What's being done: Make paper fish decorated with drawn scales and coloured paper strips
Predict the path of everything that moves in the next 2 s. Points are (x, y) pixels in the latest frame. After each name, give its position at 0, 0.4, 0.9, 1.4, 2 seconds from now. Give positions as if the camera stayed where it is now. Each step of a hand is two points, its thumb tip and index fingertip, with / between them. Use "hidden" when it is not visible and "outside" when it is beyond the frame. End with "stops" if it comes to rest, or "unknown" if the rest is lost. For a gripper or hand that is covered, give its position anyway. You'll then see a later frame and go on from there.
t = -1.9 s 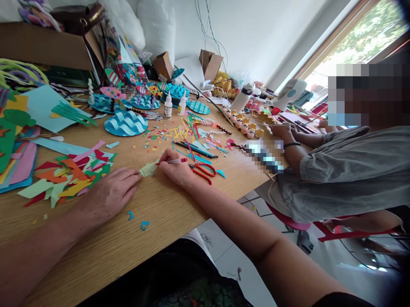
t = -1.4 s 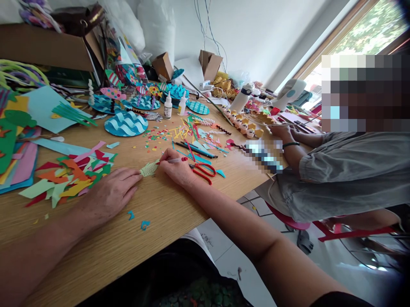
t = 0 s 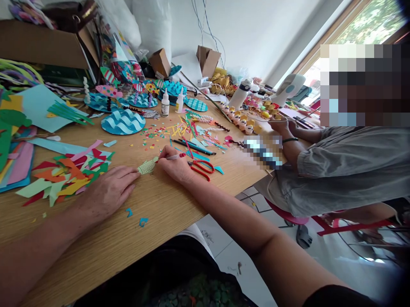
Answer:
left hand: (135, 182)/(141, 177) (136, 182)/(141, 177) (134, 183)/(140, 177) (130, 176)/(135, 171) (127, 171)/(131, 160)
right hand: (161, 161)/(161, 161) (162, 157)/(162, 158) (162, 156)/(157, 151) (161, 160)/(153, 151) (159, 154)/(157, 148)

